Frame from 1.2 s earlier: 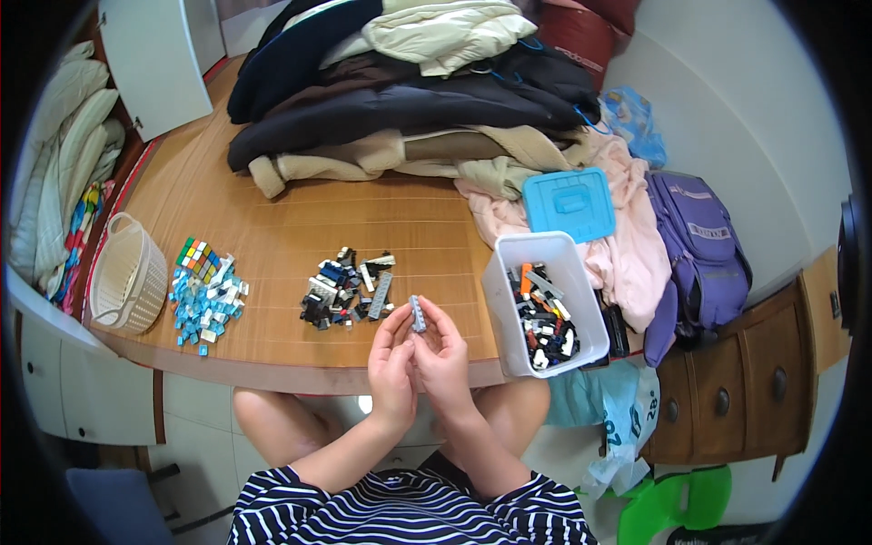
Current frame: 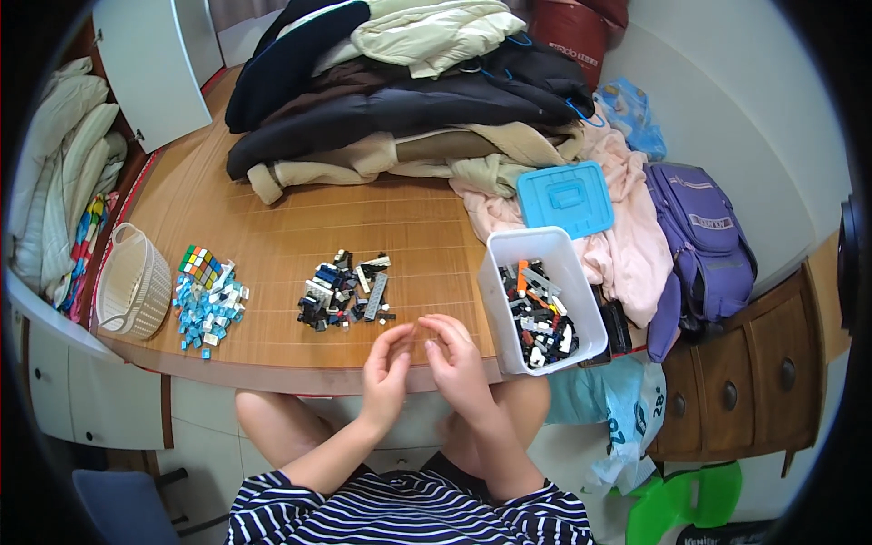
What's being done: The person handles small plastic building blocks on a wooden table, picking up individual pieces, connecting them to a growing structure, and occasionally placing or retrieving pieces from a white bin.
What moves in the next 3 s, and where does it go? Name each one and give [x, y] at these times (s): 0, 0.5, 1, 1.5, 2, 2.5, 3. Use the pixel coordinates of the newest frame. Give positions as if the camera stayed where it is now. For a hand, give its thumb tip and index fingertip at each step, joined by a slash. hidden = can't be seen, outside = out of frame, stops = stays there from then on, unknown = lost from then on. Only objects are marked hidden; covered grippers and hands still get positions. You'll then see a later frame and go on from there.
left hand: [402, 355]/[403, 327] [377, 362]/[377, 343] [370, 349]/[363, 322] [373, 340]/[371, 317] [365, 338]/[364, 318] [366, 323]/[370, 308] [373, 324]/[375, 304]
right hand: [429, 344]/[422, 322] [386, 322]/[382, 303] [389, 327]/[385, 308] [387, 325]/[385, 309] [386, 325]/[384, 312] [381, 323]/[384, 305] [381, 320]/[379, 305]

